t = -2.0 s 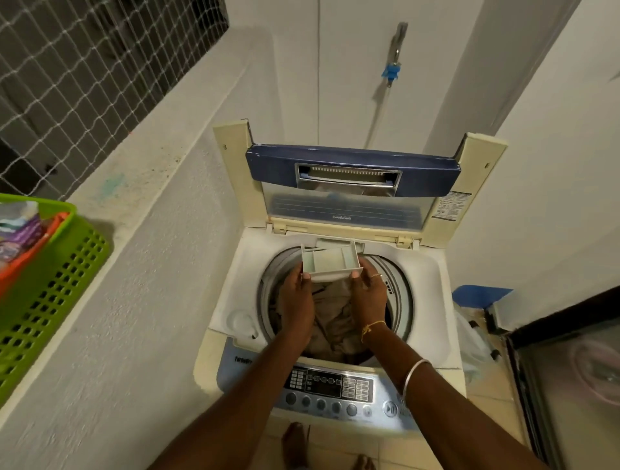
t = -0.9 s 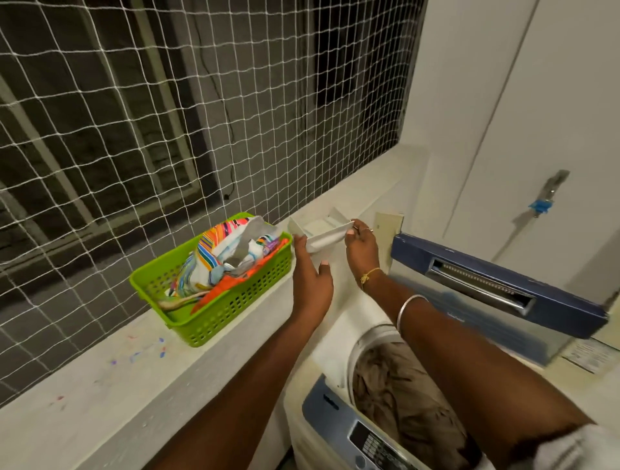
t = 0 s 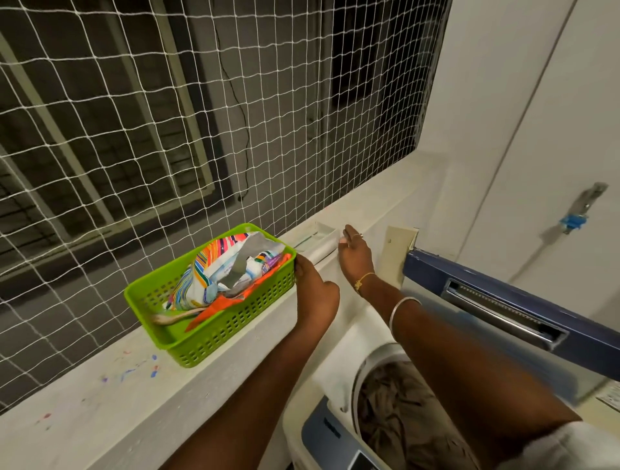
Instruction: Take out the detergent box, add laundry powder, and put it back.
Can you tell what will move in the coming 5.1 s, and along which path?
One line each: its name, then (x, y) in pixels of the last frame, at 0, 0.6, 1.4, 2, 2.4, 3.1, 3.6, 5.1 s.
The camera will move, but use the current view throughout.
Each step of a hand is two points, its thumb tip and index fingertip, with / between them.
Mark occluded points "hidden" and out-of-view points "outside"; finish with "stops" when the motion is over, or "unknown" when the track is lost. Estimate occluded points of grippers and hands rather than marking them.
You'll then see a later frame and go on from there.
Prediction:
small plastic spoon: hidden hidden hidden hidden hidden hidden (289, 240) (329, 227)
left hand: (325, 285)/(298, 252) (311, 215)/(313, 197) (263, 197)/(270, 201) (263, 201)/(275, 200) (257, 198)/(269, 197) (266, 208)/(276, 209) (277, 201)/(283, 202) (272, 206)/(280, 209)
right hand: (345, 239)/(347, 228) (321, 237)/(319, 228) (272, 275)/(268, 256) (268, 261)/(275, 245) (258, 248)/(259, 252) (261, 254)/(254, 263) (305, 228)/(304, 234) (349, 209)/(341, 211)

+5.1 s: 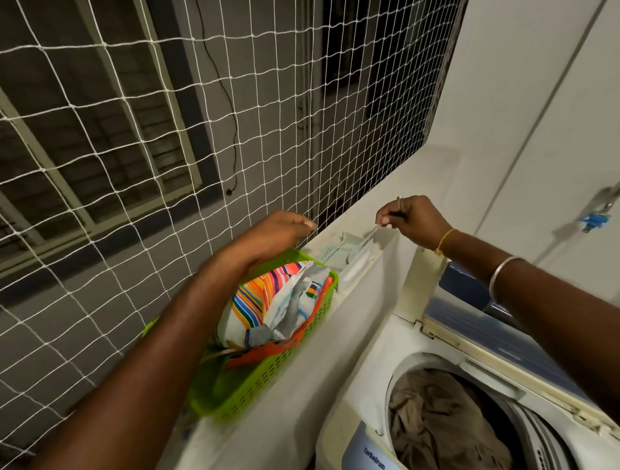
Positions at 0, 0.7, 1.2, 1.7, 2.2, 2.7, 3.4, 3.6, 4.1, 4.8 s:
small plastic spoon: (364, 240) (360, 247) (353, 253) (347, 259) (339, 267) (365, 248) (365, 244) (367, 238) (372, 242) hidden
left hand: (311, 223)/(318, 226) (305, 228)/(310, 227) (297, 233)/(305, 231) (302, 226)/(310, 224) (317, 216)/(324, 215) (317, 218)/(324, 218) (302, 225)/(308, 225) stops
right hand: (386, 220)/(378, 222) (393, 222)/(385, 219) (300, 286)/(297, 278) (303, 282)/(306, 276) (358, 251)/(376, 239) (402, 224)/(409, 219) (391, 225)/(384, 229) (393, 221)/(383, 222) (405, 218)/(400, 219) (308, 279)/(314, 283)

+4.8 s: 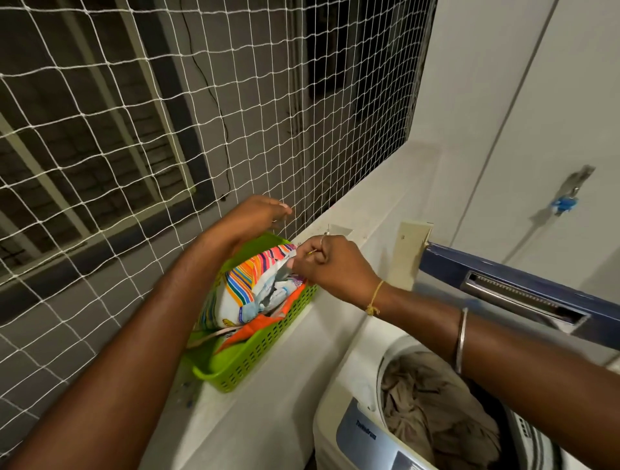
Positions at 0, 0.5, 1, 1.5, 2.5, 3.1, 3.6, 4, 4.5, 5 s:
white detergent box: (335, 234) (335, 234) (332, 252) (336, 239) (414, 314) (475, 372) (474, 366) stops
left hand: (286, 212)/(294, 213) (384, 204)/(386, 204) (370, 233)/(359, 217) (346, 241)/(307, 237) (395, 320)/(384, 297) (447, 360)/(447, 361) (450, 353)/(450, 359) (448, 348)/(449, 355) stops
right hand: (292, 260)/(298, 264) (371, 225)/(368, 229) (363, 233)/(364, 233) (347, 223)/(348, 237) (448, 325)/(443, 328) (504, 389)/(497, 395) (505, 379)/(499, 389) (502, 372)/(496, 382) (501, 373)/(496, 382) (504, 369)/(498, 377)

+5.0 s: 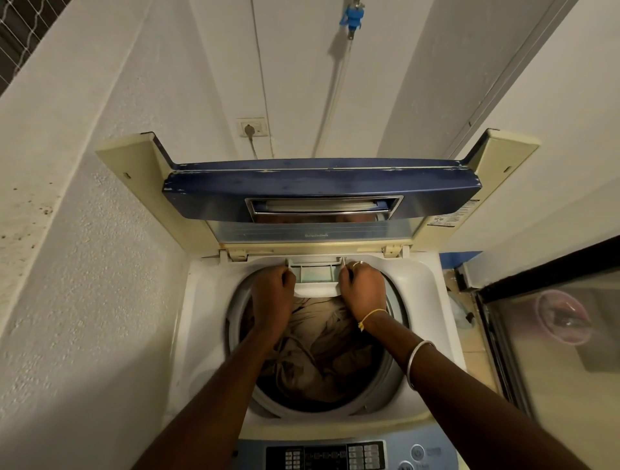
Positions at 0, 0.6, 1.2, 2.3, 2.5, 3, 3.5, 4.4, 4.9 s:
left hand: (288, 271)/(292, 284) (291, 279)/(291, 276) (289, 276)/(293, 281) (289, 273)/(292, 281) (289, 275)/(293, 282) (290, 270)/(288, 263) (291, 274)/(291, 271) (289, 262)/(296, 269) (290, 261)/(292, 264)

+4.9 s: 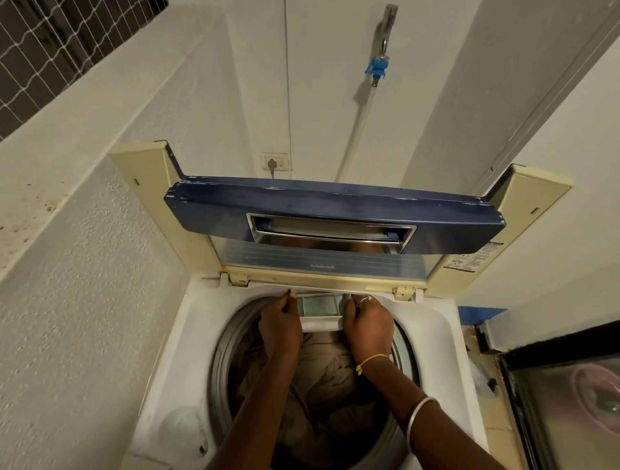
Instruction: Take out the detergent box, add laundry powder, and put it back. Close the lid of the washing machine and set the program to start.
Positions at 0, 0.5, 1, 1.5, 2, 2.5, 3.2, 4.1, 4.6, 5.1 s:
white detergent box: (321, 310) (320, 310) (319, 311) (319, 308) (318, 303) (319, 297) stops
left hand: (293, 292)/(295, 296) (292, 291)/(297, 295) (294, 291)/(301, 300) (294, 295)/(299, 292) (292, 292)/(291, 295) (296, 307)/(298, 299) (292, 339)/(287, 326) (276, 422)/(271, 358) (298, 325)/(294, 268) (289, 286)/(307, 242)
right hand: (351, 299)/(347, 313) (352, 299)/(349, 314) (354, 299)/(349, 313) (353, 297)/(349, 312) (352, 296)/(353, 308) (335, 303)/(344, 308) (341, 332)/(340, 335) (333, 409)/(352, 353) (343, 318)/(361, 257) (343, 288)/(353, 254)

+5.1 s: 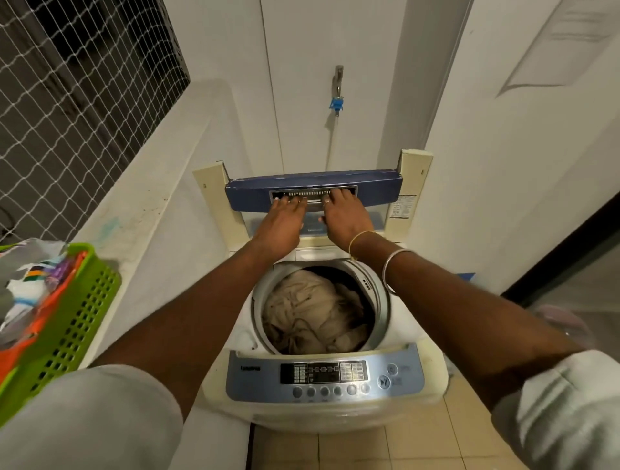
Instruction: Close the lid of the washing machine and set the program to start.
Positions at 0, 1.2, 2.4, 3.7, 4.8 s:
blue and cream washing machine lid: (314, 203) (318, 283) (318, 299) (321, 315) (321, 315)
left hand: (295, 224)/(302, 200) (309, 344)/(309, 338) (303, 373)/(308, 348) (332, 441)/(320, 393) (335, 440)/(324, 392)
right hand: (323, 219)/(327, 202) (332, 345)/(338, 338) (349, 355)/(347, 348) (364, 434)/(378, 387) (385, 430)/(387, 383)

